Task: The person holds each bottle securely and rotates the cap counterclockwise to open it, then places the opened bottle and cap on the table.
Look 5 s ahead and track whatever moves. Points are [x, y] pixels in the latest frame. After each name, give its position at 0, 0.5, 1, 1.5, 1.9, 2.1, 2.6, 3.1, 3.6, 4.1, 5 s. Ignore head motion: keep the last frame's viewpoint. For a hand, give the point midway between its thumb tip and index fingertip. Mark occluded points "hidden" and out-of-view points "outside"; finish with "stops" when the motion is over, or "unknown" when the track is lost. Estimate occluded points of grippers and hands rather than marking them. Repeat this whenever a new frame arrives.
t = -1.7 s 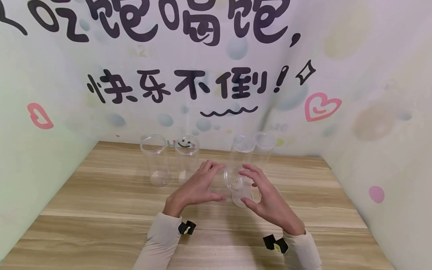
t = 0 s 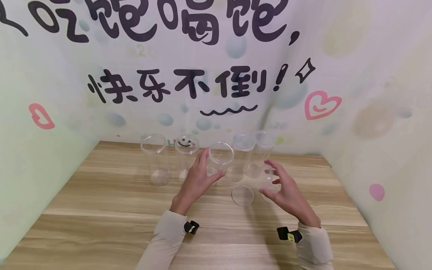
clear plastic bottle: [217, 164] [216, 161] [213, 159] [212, 159] [208, 160] stops
clear round plastic cap: [267, 175] [279, 175] [283, 176] [286, 180] [286, 182] [286, 183] [289, 185] [293, 186] [294, 188] [294, 189] [292, 193]
left hand: [216, 161] [213, 158] [210, 157] [209, 156] [205, 156] [205, 156] [204, 167] [218, 182] [232, 168] [237, 159] [239, 152]
right hand: [262, 175] [274, 173] [281, 174] [286, 176] [285, 178] [285, 178] [288, 180] [292, 183] [292, 185] [292, 188] [292, 194]

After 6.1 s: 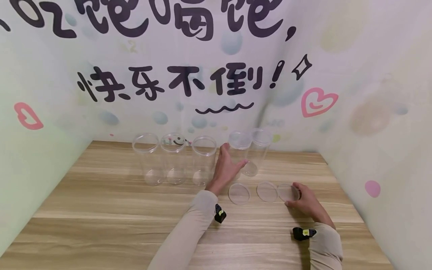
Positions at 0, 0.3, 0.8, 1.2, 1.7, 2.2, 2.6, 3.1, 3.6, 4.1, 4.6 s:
clear plastic bottle: [237, 155] [238, 154] [239, 160] [241, 165] [244, 174] [239, 177] [239, 179] [238, 180] stops
clear round plastic cap: [240, 140] [242, 139] [246, 145] [249, 150] [254, 161] [248, 165] [252, 170] [252, 172] [253, 174] stops
left hand: [237, 151] [238, 150] [240, 154] [241, 161] [245, 170] [240, 174] [241, 178] [240, 179] [241, 181] stops
right hand: [288, 194] [288, 194] [287, 192] [288, 187] [287, 172] [265, 165] [250, 170] stops

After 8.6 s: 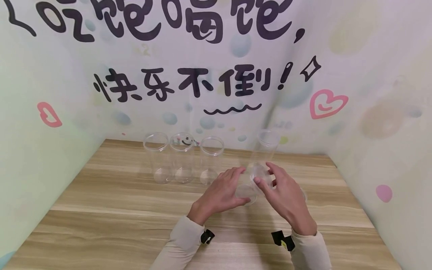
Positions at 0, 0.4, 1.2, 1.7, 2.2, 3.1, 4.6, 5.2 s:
clear plastic bottle: [244, 184] [245, 185] [244, 186] [243, 187] [244, 185] [244, 187] [242, 187] [226, 185]
left hand: [247, 184] [247, 184] [247, 185] [247, 186] [246, 185] [247, 186] [244, 187] [229, 185]
right hand: [260, 170] [258, 172] [256, 176] [257, 179] [258, 173] [257, 177] stops

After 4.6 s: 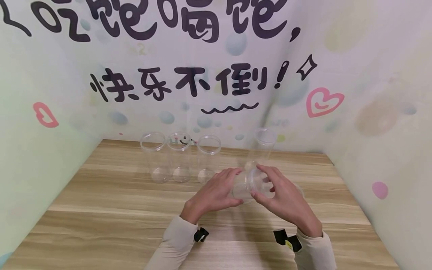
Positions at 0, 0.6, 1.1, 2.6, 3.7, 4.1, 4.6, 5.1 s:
clear plastic bottle: [240, 186] [223, 184] [211, 177] [190, 175] stops
clear round plastic cap: [260, 181] [261, 181] [265, 181] [268, 184] [271, 187] [271, 189] [271, 189] [273, 193]
left hand: [242, 186] [227, 184] [211, 179] [191, 173] [181, 175] [174, 171] [190, 152] [228, 154]
right hand: [252, 178] [254, 179] [257, 178] [259, 182] [263, 186] [264, 187] [264, 187] [268, 191]

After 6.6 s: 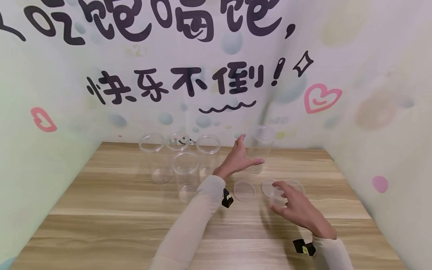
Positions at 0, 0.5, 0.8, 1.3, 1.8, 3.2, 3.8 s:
clear round plastic cap: [278, 197] [276, 198] [275, 197] [275, 200] [274, 202] [270, 206] [269, 210]
clear plastic bottle with cap: [260, 149] [260, 149] [260, 149] [260, 149] [260, 148] [250, 140] [246, 143]
left hand: [253, 146] [254, 145] [255, 146] [258, 145] [259, 144] [249, 136] [246, 140]
right hand: [270, 194] [269, 196] [268, 197] [267, 199] [265, 201] [264, 201] [272, 210]

